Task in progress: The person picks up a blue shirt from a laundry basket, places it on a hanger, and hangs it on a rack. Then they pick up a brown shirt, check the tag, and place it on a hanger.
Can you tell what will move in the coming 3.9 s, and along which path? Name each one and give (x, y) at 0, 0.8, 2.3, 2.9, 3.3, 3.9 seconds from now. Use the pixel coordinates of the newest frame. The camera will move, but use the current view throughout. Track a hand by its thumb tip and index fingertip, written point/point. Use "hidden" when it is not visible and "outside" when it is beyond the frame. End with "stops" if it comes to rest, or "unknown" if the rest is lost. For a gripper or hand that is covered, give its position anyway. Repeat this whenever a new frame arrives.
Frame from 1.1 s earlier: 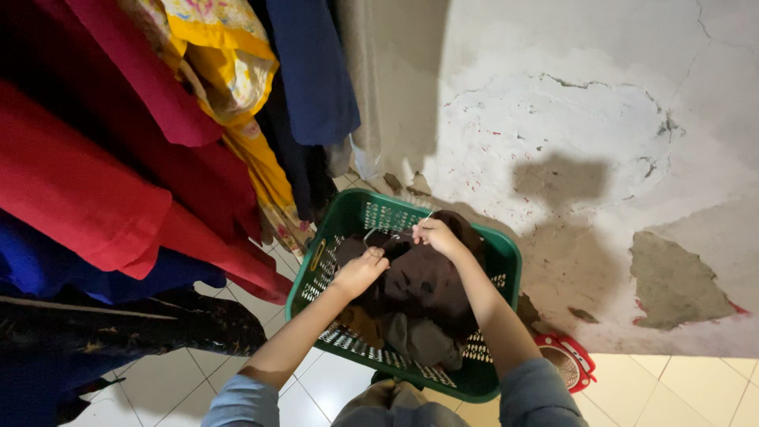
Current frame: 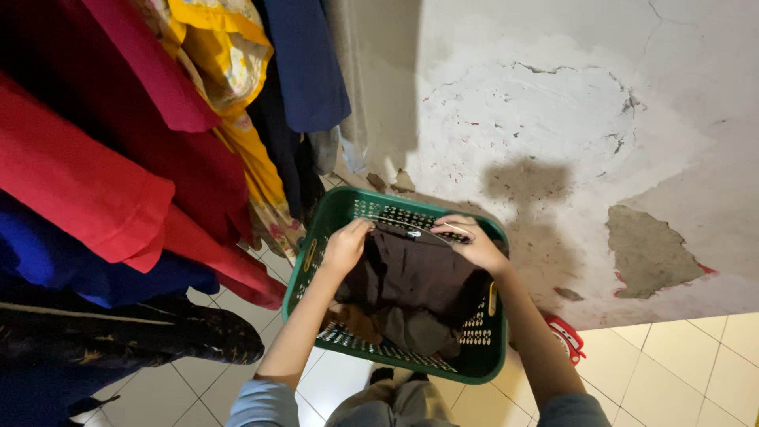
left hand: (363, 234)/(370, 225) (396, 286)/(389, 260) (380, 225)/(380, 217) (366, 232)/(367, 227) (371, 235)/(368, 229) (391, 245)/(373, 238)
right hand: (453, 246)/(436, 230) (442, 246)/(422, 236) (435, 252)/(429, 237) (441, 254)/(433, 236) (424, 224)/(426, 207) (389, 227)/(391, 227)

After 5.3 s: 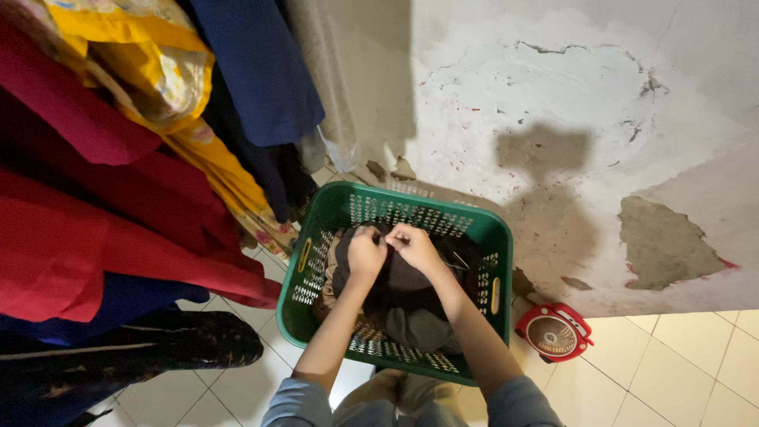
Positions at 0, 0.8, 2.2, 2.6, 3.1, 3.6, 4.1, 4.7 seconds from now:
dark brown shirt: (406, 275) (401, 272) (404, 280) (425, 278) (430, 277) (421, 273) (430, 291) (459, 289)
thin wire hanger: (427, 249) hidden (410, 243) (414, 218) (430, 218) (417, 212) (429, 222) (461, 204)
left hand: (382, 237)/(378, 235) (370, 249)/(367, 250) (373, 230)/(364, 231) (386, 219)/(379, 217) (395, 228)/(379, 212) (356, 221)/(342, 216) (367, 224)/(354, 215) (360, 244)/(333, 223)
right hand: (389, 240)/(391, 239) (377, 248)/(374, 246) (434, 256)/(430, 251) (434, 218)/(434, 219) (455, 213)/(450, 217) (524, 218)/(519, 209) (483, 240)/(491, 224) (538, 208)/(550, 198)

